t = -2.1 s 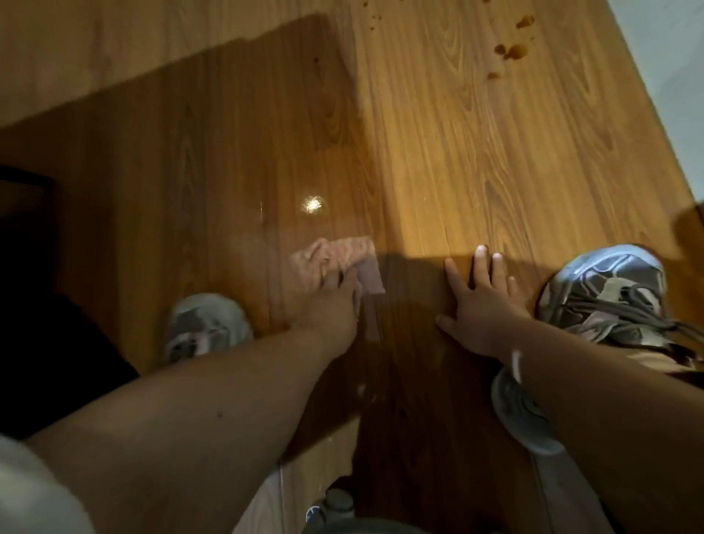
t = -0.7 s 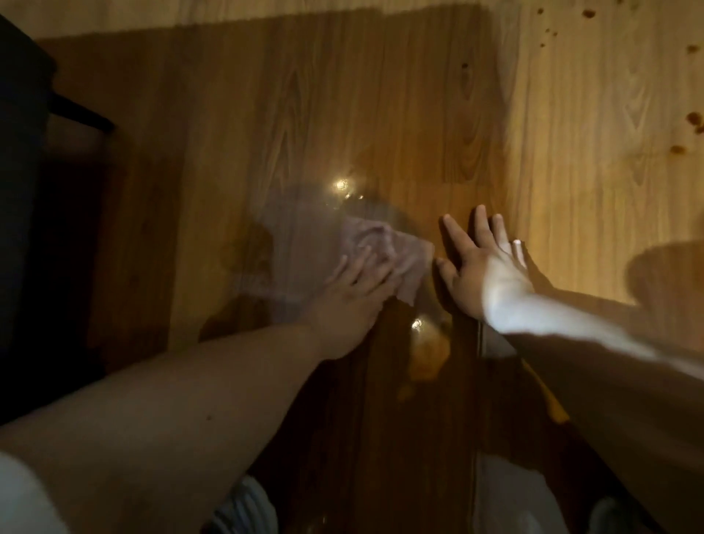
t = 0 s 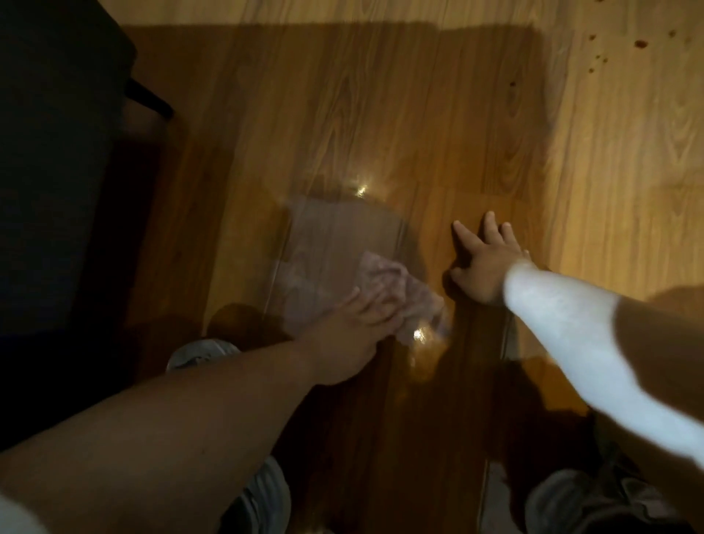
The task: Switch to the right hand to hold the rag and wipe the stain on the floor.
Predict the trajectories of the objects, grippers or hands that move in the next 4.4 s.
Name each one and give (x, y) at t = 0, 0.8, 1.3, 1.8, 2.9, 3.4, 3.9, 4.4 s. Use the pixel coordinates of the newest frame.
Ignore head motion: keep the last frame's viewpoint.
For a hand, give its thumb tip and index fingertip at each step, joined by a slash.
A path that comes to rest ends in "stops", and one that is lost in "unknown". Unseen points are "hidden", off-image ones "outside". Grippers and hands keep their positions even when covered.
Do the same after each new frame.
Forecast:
pink patterned rag: (398, 294) (356, 263) (308, 264) (188, 213) (179, 128) (248, 117) (254, 130) (314, 203)
left hand: (378, 333)/(404, 299) (353, 296)/(372, 259) (324, 295)/(323, 262) (222, 222)/(197, 213) (201, 131)/(165, 113) (262, 125)/(255, 100) (266, 140)/(256, 122) (315, 222)/(325, 192)
right hand: (447, 268)/(455, 218) (411, 282)/(431, 229) (361, 227)/(362, 191) (368, 198)/(375, 163) (369, 153)/(374, 121) (381, 156)/(390, 129) (443, 178)/(462, 149) (502, 243)/(528, 216)

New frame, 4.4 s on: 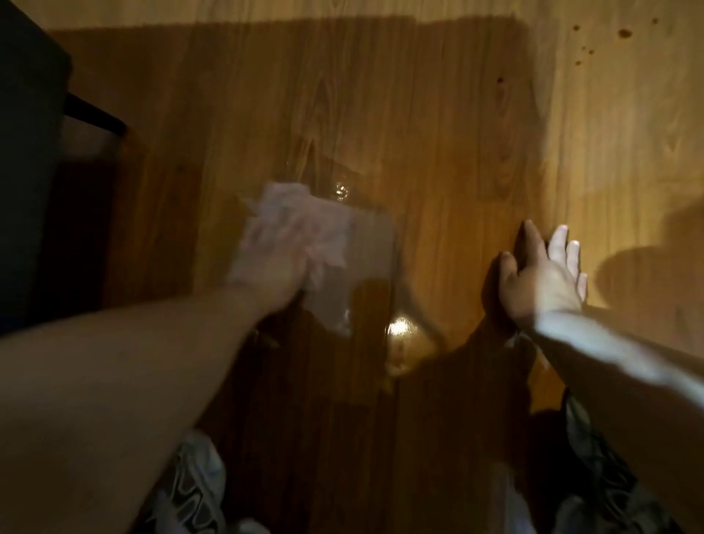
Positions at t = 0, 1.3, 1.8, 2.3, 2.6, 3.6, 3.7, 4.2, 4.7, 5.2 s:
pink patterned rag: (299, 224) (387, 173) (415, 122) (376, 121) (293, 110) (290, 124) (380, 175) (288, 234) (227, 304) (352, 254)
left hand: (302, 245)/(310, 210) (290, 181)/(233, 149) (289, 180)/(234, 148) (377, 165)/(382, 123) (304, 133)/(307, 114) (315, 154)/(319, 125) (387, 214)/(408, 186) (321, 261)/(310, 218) (276, 320)/(241, 290) (362, 290)/(372, 256)
right hand: (506, 254)/(528, 222) (368, 206)/(360, 169) (379, 153)/(382, 120) (423, 135)/(426, 101) (416, 124)/(429, 95) (414, 125)/(423, 96) (421, 128)/(423, 102) (456, 223)/(452, 192) (500, 340)/(486, 289) (580, 338)/(549, 284)

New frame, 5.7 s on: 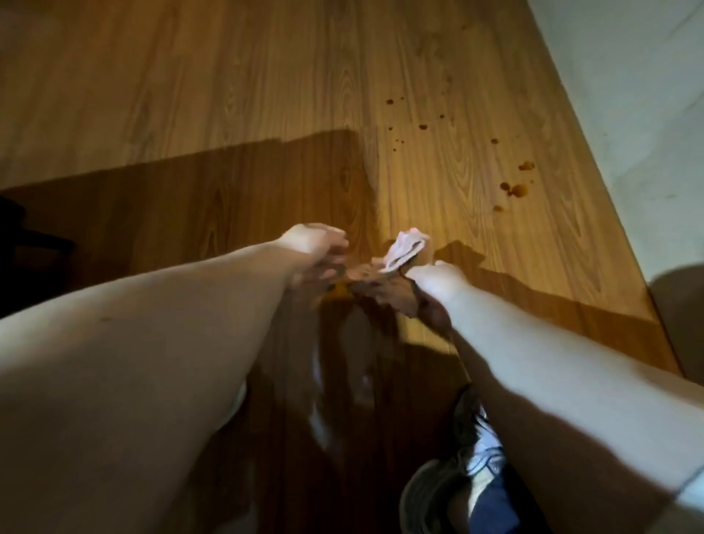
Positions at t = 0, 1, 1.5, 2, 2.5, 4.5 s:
pink patterned rag: (400, 255) (394, 253) (409, 228) (412, 228) (472, 191) (487, 145)
left hand: (346, 243)/(352, 241) (341, 250)/(345, 199) (352, 245)/(342, 183) (380, 248)/(345, 200) (382, 216)/(347, 177) (352, 215)/(332, 163)
right hand: (396, 269)/(406, 272) (381, 264)/(394, 232) (408, 248)/(408, 215) (411, 251)/(402, 222) (452, 212)/(454, 193) (477, 148)/(478, 142)

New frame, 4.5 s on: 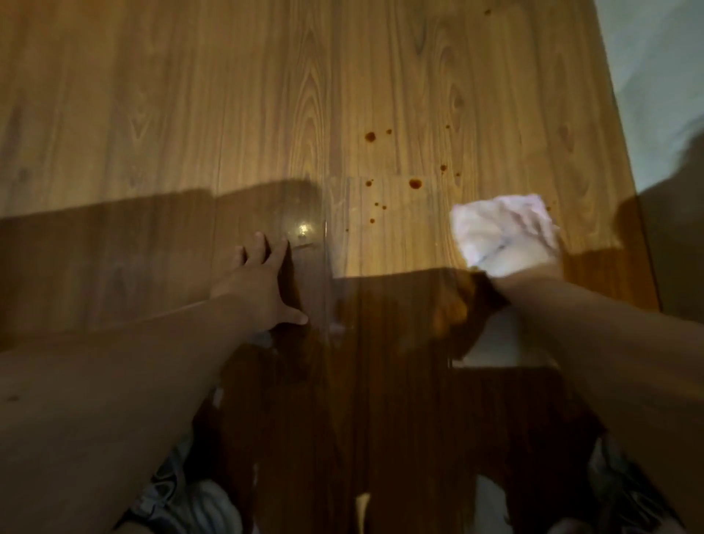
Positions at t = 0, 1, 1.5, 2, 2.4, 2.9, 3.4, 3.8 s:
pink patterned rag: (504, 228) (343, 249) (350, 269) (532, 262) (610, 294) (582, 252) (447, 216) (391, 200)
left hand: (306, 319)/(282, 234) (305, 320)/(282, 232) (306, 321)/(283, 231) (349, 318)/(320, 236) (368, 325)/(355, 239) (382, 287)/(351, 208) (379, 266)/(331, 187) (361, 253)/(309, 182)
right hand: (488, 234)/(490, 217) (332, 268)/(314, 240) (337, 300)/(317, 263) (530, 259)/(544, 228) (597, 320)/(619, 272) (574, 272)/(589, 236) (441, 234)/(422, 205) (365, 227)/(350, 208)

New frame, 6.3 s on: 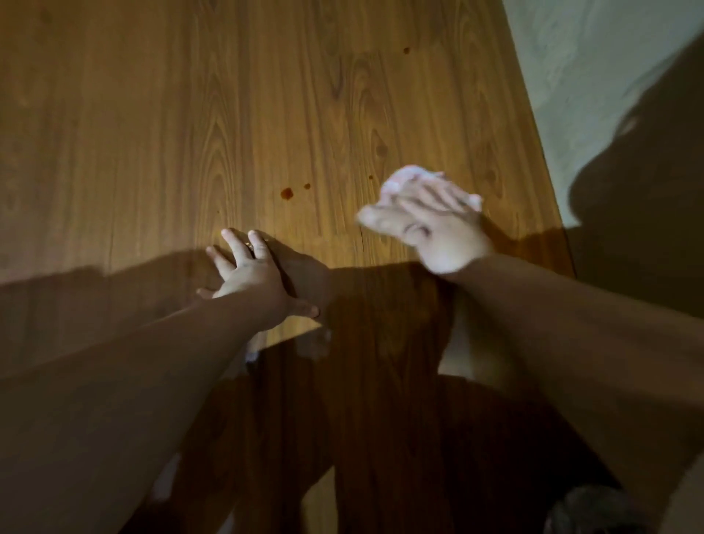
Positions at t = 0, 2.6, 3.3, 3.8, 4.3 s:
pink patterned rag: (416, 200) (425, 298) (383, 204) (433, 164) (440, 140)
left hand: (320, 319)/(254, 230) (273, 311)/(247, 244) (273, 265)/(210, 200) (284, 261)/(209, 191) (288, 262)/(208, 192)
right hand: (401, 220)/(393, 190) (409, 317)/(407, 288) (368, 233)/(366, 198) (393, 186)/(403, 156) (381, 162)/(382, 137)

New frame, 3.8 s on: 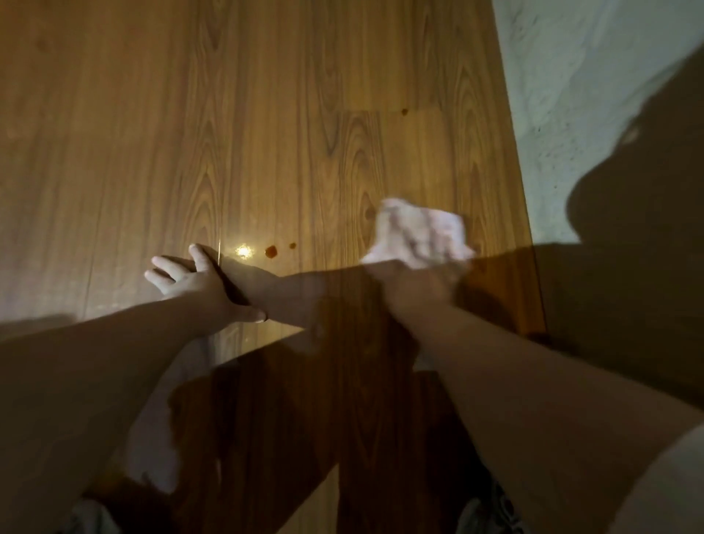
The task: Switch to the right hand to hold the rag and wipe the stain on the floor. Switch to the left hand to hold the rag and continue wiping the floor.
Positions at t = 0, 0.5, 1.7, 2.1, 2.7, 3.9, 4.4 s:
pink patterned rag: (420, 235) (429, 210) (333, 210) (389, 181) (473, 138) (264, 234) (186, 266)
left hand: (263, 319)/(193, 242) (267, 320)/(192, 243) (282, 287)/(222, 204) (287, 273)/(230, 191) (309, 259)/(250, 181) (249, 286)/(210, 221) (190, 272)/(185, 251)
right hand: (378, 254)/(392, 221) (368, 226)/(373, 196) (309, 232)/(299, 204) unknown

